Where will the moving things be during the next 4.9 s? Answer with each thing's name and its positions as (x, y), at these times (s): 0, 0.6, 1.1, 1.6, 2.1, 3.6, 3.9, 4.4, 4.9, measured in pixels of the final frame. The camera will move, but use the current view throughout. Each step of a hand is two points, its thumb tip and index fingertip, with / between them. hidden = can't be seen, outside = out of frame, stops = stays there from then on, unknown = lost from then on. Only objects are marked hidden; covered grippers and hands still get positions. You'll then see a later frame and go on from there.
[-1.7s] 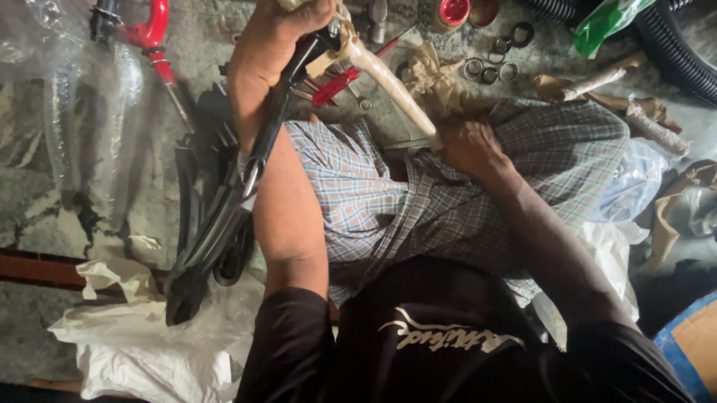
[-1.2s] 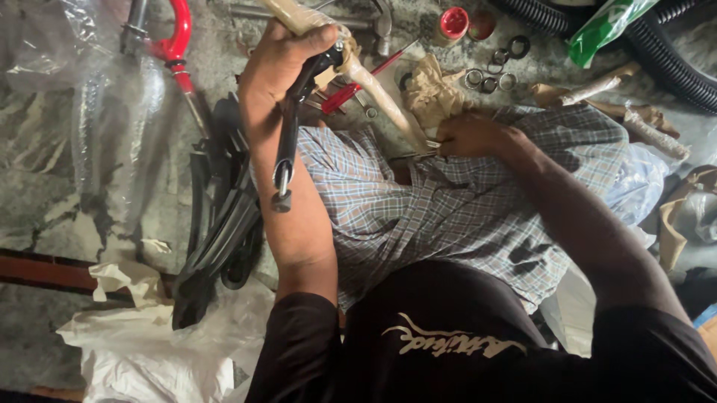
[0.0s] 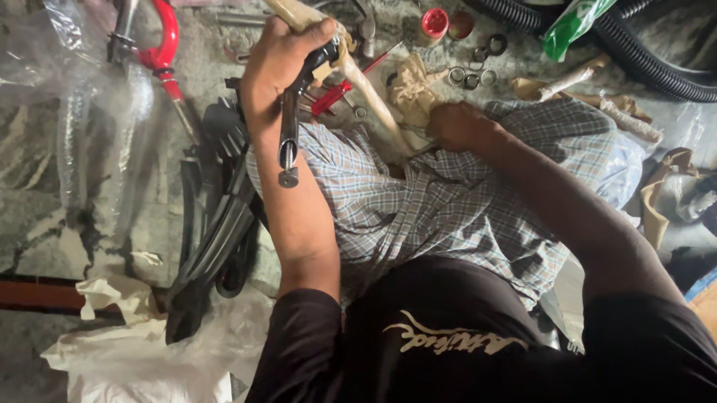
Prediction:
paper-wrapped handlebar with black stem: (339, 50) (346, 51) (356, 55) (367, 59) (376, 65) (375, 73) (380, 62) (380, 72) (375, 65)
steel combination wrench: (426, 148) (415, 111) (399, 57) (415, 67) (414, 101) (428, 130) (401, 112) (405, 100) (411, 110)
left hand: (332, 23)/(331, 28) (344, 31)/(343, 30) (359, 31)/(355, 35) (373, 46)/(371, 44) (376, 61)/(378, 54) (377, 83)/(383, 73) (387, 58)/(384, 51) (389, 71)/(386, 57) (383, 68)/(381, 60)
right hand: (439, 138)/(435, 134) (467, 132)/(476, 122) (430, 67)/(435, 64) (440, 88)/(438, 84) (439, 136)/(430, 125) (454, 145)/(463, 155) (393, 132)/(396, 119) (416, 109)/(420, 107) (426, 101)/(430, 83)

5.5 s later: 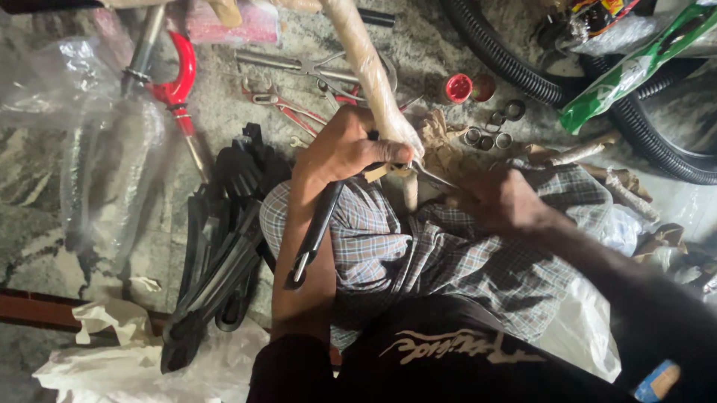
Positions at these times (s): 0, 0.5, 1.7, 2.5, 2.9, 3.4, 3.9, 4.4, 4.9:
paper-wrapped handlebar with black stem: (406, 146) (400, 146) (402, 149) (383, 147) (391, 149) (388, 143) (372, 146) (414, 108) (397, 116)
steel combination wrench: (439, 179) (424, 184) (441, 183) (403, 176) (420, 169) (416, 170) (435, 178) hidden hidden
left hand: (408, 159)/(410, 143) (407, 156)/(405, 141) (410, 163)/(408, 149) (386, 145)/(384, 132) (396, 158)/(395, 141) (390, 147)/(390, 137) (367, 142)/(368, 131) (232, 89)/(273, 53) (240, 76)/(263, 58)
right hand: (455, 192)/(454, 190) (434, 196)/(432, 183) (450, 192)/(440, 185) (426, 185)/(413, 177) (440, 190)/(435, 190) (420, 179)/(421, 165) (436, 201)/(438, 186) (404, 166)/(410, 155) (388, 195)/(385, 191)

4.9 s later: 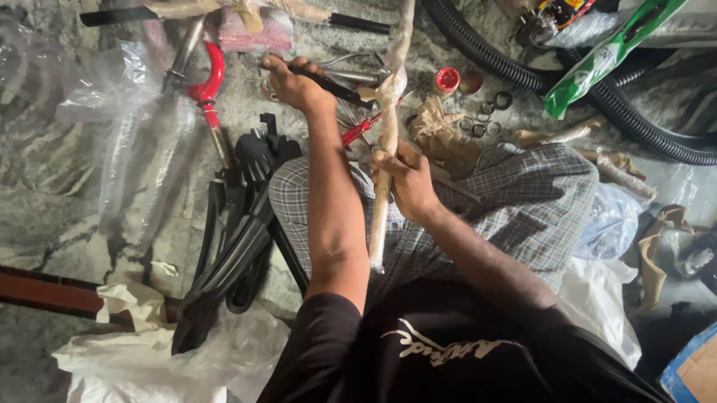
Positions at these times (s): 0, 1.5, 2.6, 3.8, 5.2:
right hand: (379, 154)/(378, 154) (381, 106)/(377, 102) (381, 111)/(378, 109) (387, 117)/(382, 113) (474, 129)/(472, 124)

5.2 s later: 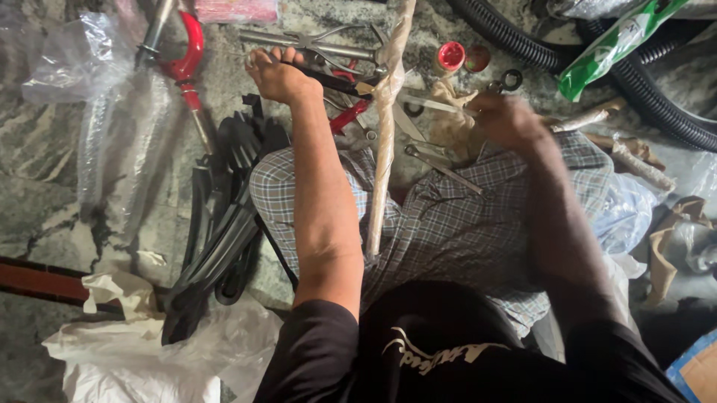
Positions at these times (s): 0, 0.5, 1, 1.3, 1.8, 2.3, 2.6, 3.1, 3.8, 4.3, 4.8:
thin metal rod: (435, 105) (486, 60) (493, 54) (502, 61) (498, 65) (422, 110) (412, 105) hidden hidden hidden hidden
left hand: (252, 53)/(256, 53) (254, 52)/(256, 50) (255, 53)/(258, 51) (257, 53)/(258, 53) (256, 55)/(252, 52) (254, 63)/(252, 59) (255, 64)/(263, 60) (252, 64)/(262, 62) (259, 59)/(266, 53) (262, 64)/(264, 63) (260, 66)/(267, 69)
right hand: (476, 124)/(474, 118) (521, 72)/(519, 65) (531, 65)/(526, 63) (536, 70)/(534, 62) (524, 82)/(521, 87) (440, 121)/(441, 110) (419, 110)/(416, 101) (397, 102)/(389, 90) (388, 103)/(384, 100) (386, 96)/(382, 102) (378, 108)/(376, 112)

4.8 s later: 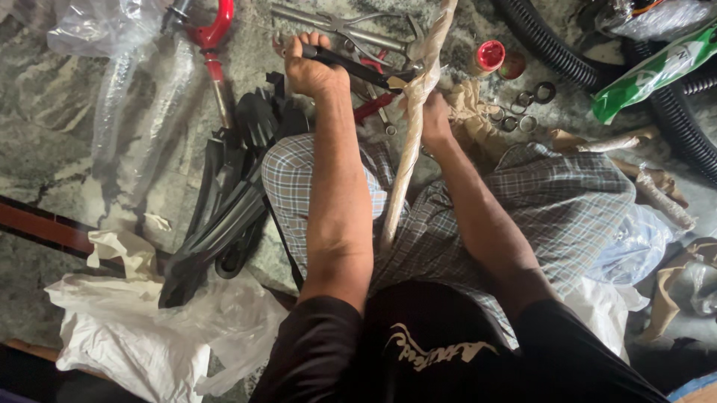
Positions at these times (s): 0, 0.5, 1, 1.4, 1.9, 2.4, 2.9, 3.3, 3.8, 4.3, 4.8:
paper-wrapped handlebar with black stem: (419, 86) (419, 89) (424, 91) (429, 100) stops
left hand: (290, 38)/(297, 43) (292, 42)/(300, 52) (290, 45)/(301, 48) (302, 44)/(311, 45) (303, 43)/(316, 44) (304, 41)/(316, 43) (307, 39)/(319, 38) (308, 42)/(319, 42) (304, 44)/(317, 41) stops
right hand: (405, 97)/(402, 102) (421, 102)/(411, 88) (411, 95)/(411, 98) (421, 106)/(417, 108) (429, 99)/(428, 86) (431, 97)/(438, 73) (432, 97)/(421, 101) (421, 113)/(421, 101) (422, 107)/(419, 100) (415, 119)/(415, 111) (426, 112)/(425, 101)

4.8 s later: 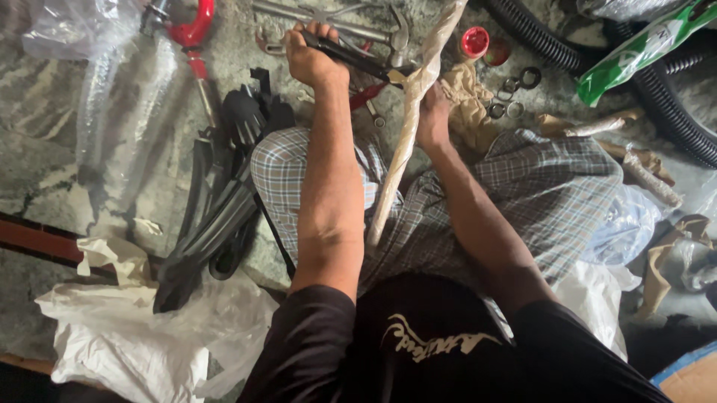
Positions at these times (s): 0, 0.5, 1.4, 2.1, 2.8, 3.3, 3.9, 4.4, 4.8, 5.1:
left hand: (289, 33)/(301, 27) (291, 30)/(299, 25) (289, 31)/(301, 20) (295, 36)/(303, 27) (292, 35)/(300, 21) (296, 39)/(301, 26) (295, 40)/(303, 27) (301, 38)/(306, 27) (300, 40)/(313, 28) (304, 35)/(322, 33)
right hand: (415, 98)/(414, 87) (415, 95)/(413, 83) (418, 85)/(411, 93) (425, 90)/(416, 94) (421, 84)/(411, 88) (415, 93)/(414, 91) (420, 95)/(419, 89) (424, 90)/(421, 93) (423, 94)/(418, 92) (429, 89)/(419, 96)

